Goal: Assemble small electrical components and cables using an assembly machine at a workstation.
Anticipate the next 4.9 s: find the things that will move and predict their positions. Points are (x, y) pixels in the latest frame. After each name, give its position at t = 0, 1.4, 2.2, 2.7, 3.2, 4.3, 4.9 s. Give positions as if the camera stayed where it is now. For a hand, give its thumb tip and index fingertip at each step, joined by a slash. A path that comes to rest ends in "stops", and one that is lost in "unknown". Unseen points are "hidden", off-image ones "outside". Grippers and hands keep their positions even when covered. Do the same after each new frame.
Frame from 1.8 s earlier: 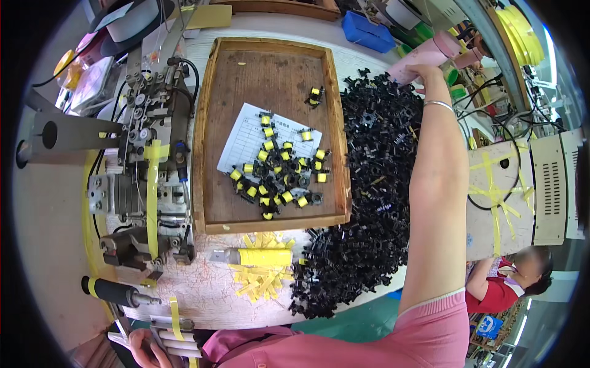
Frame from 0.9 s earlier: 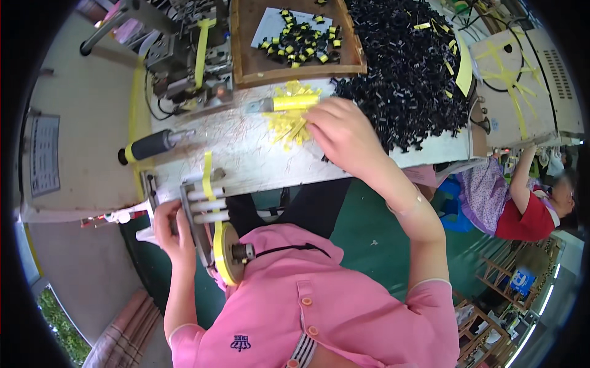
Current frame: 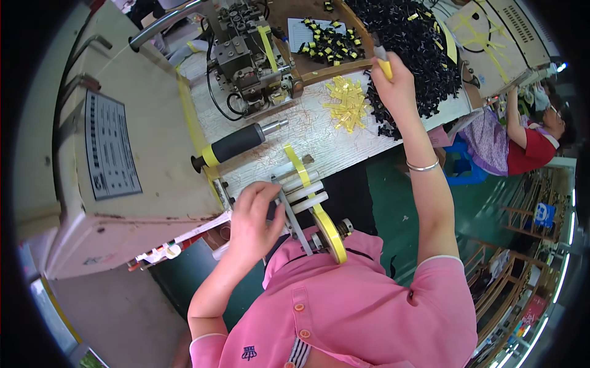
yellow-handled utility knife: (383, 63) (416, 154) (423, 136) (418, 128) (437, 120) (310, 135) (321, 116)
black plastic bobbin: hidden hidden hidden hidden hidden (284, 141) (294, 120)
left hand: (279, 207)/(277, 188) (247, 196)/(245, 185) (307, 199)/(311, 189) (300, 203)/(306, 193) (296, 197)/(302, 189) (282, 151)/(283, 135) (271, 139)/(264, 123)
right hand: (373, 70)/(372, 58) (403, 148)/(414, 133) (414, 128)/(417, 124) (411, 121)/(415, 121) (430, 117)/(435, 111) (289, 147)/(291, 141) (300, 120)/(297, 122)

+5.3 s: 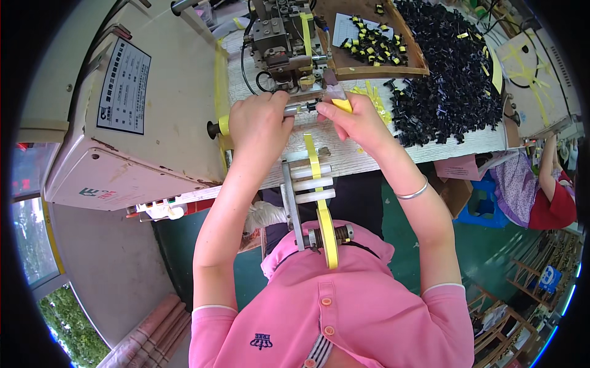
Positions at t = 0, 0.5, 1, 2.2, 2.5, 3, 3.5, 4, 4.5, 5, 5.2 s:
yellow-handled utility knife: (340, 101) (354, 88) (365, 70) (344, 27) (359, 91) (352, 107) (351, 115) (340, 100) (341, 99) (345, 102) (341, 97)
left hand: (285, 115)/(284, 101) (306, 115)/(303, 100) (305, 116)/(303, 104) (306, 115)/(305, 104) (305, 115)/(304, 103) (305, 115)/(302, 108) (307, 115)/(302, 106) (307, 113)/(302, 108) (308, 109)/(303, 106) (306, 113)/(302, 109) (306, 114)/(303, 108)
right hand: (319, 107)/(317, 112) (328, 90)/(324, 93) (340, 76)/(328, 80) (317, 25)/(313, 31) (336, 82)/(332, 82) (331, 108)/(330, 109) (324, 118)/(320, 120) (318, 98)/(318, 97) (320, 99)/(321, 95) (326, 102)/(328, 99) (322, 100)/(327, 99)

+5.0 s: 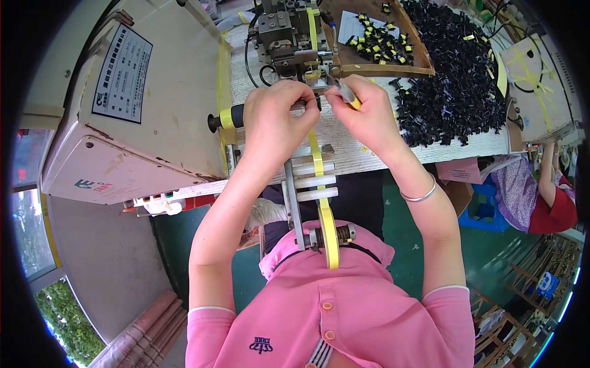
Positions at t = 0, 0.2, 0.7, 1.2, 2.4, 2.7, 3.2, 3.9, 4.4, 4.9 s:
yellow-handled utility knife: (350, 98) (345, 92) (343, 92) (352, 118) (339, 130) (339, 129) (384, 119) (380, 134) (341, 131) (349, 112)
left hand: (309, 107)/(306, 103) (309, 109)/(307, 102) (307, 109)/(308, 99) (311, 101)/(305, 98) (306, 100)/(296, 100) (304, 112)/(305, 103) (296, 115)/(297, 103) (311, 133)/(314, 132) (310, 131)/(309, 123) (304, 90)/(303, 90)
right hand: (331, 97)/(333, 94) (327, 94)/(332, 94) (330, 97)/(335, 89) (340, 111)/(336, 111) (321, 100)/(320, 121) (322, 100)/(320, 121) (366, 105)/(362, 111) (348, 132)/(343, 130) (321, 129)/(316, 119) (335, 112)/(334, 109)

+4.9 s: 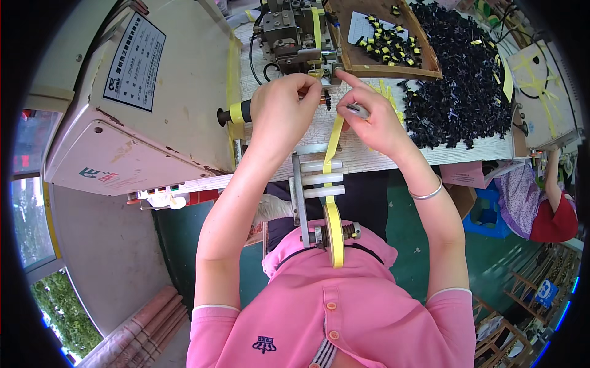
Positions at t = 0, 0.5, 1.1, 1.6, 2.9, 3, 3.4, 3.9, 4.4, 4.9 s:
yellow-handled utility knife: (357, 111) (336, 108) (339, 77) (334, 83) (360, 95) (370, 88) (364, 94) (356, 96) stops
left hand: (314, 88)/(312, 89) (312, 123)/(315, 117) (313, 123)/(316, 117) (313, 123)/(316, 117) (320, 106)/(317, 100) (316, 103)/(314, 97) (318, 103)/(315, 99) (317, 102)/(313, 99) (315, 110)/(314, 101) (311, 112)/(316, 100)
right hand: (343, 111)/(342, 108) (328, 108)/(324, 100) (317, 92)/(321, 96) (318, 97)/(321, 98) (328, 96)/(329, 92) (336, 90)/(336, 86) (335, 93)/(335, 92) (333, 94)/(335, 97) (335, 99)/(338, 103) (336, 98)/(340, 102)

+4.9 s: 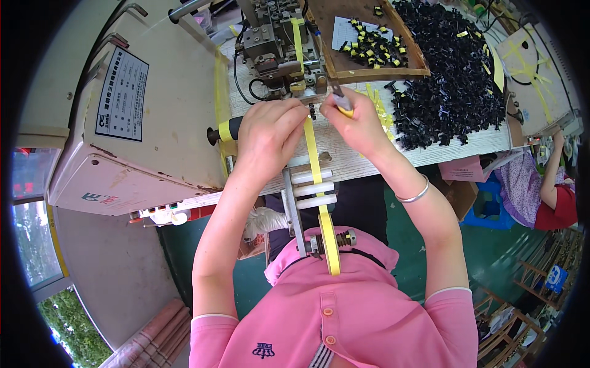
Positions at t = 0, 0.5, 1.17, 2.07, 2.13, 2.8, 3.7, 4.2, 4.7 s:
yellow-handled utility knife: (343, 104) (345, 106) (332, 154) (323, 159) (324, 159) (324, 161) (325, 161) (331, 159) (325, 156)
left hand: (300, 123)/(303, 112) (309, 116)/(304, 108) (305, 114)/(297, 111) (295, 105)/(293, 101) (301, 108)/(299, 104) (303, 112)/(300, 106) (309, 112)/(306, 107) (307, 113)/(298, 118) (285, 117)/(284, 113)
right hand: (324, 107)/(328, 111) (331, 110)/(335, 104) (320, 130)/(317, 150) (309, 130)/(310, 150) (309, 130)/(310, 149) (311, 133)/(308, 150) (316, 135)/(311, 150) (322, 128)/(317, 144) (313, 164)/(330, 153)

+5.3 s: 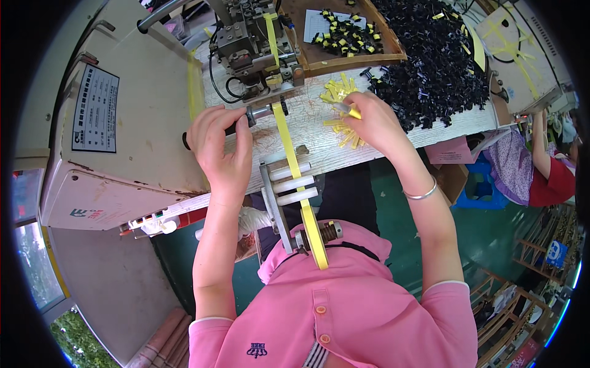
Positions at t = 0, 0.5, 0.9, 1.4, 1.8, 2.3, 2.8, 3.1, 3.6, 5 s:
yellow-handled utility knife: (349, 110) (351, 105) (365, 82) (386, 79) (385, 87) (378, 84) (373, 94) (354, 112) (360, 118) (310, 119)
short yellow tape strip: hidden hidden hidden (351, 90) (349, 88) (349, 82) (330, 105) (329, 129) (323, 129) (285, 121)
left hand: (241, 121)/(241, 112) (244, 121)/(243, 113) (254, 124)/(254, 115) (346, 100)/(340, 89) (340, 85)/(336, 87) (335, 79)/(330, 78) (325, 106)/(318, 107) (318, 125)/(313, 125) (309, 123)/(308, 122) (265, 123)/(273, 101)
right hand: (344, 116)/(348, 108) (347, 110)/(353, 105) (348, 94)/(351, 93) (360, 77)/(361, 77) (362, 87)/(367, 70) (350, 92)/(357, 92) (364, 97)/(368, 84) (336, 114)/(337, 107) (332, 127)/(331, 124) (291, 125)/(291, 126)

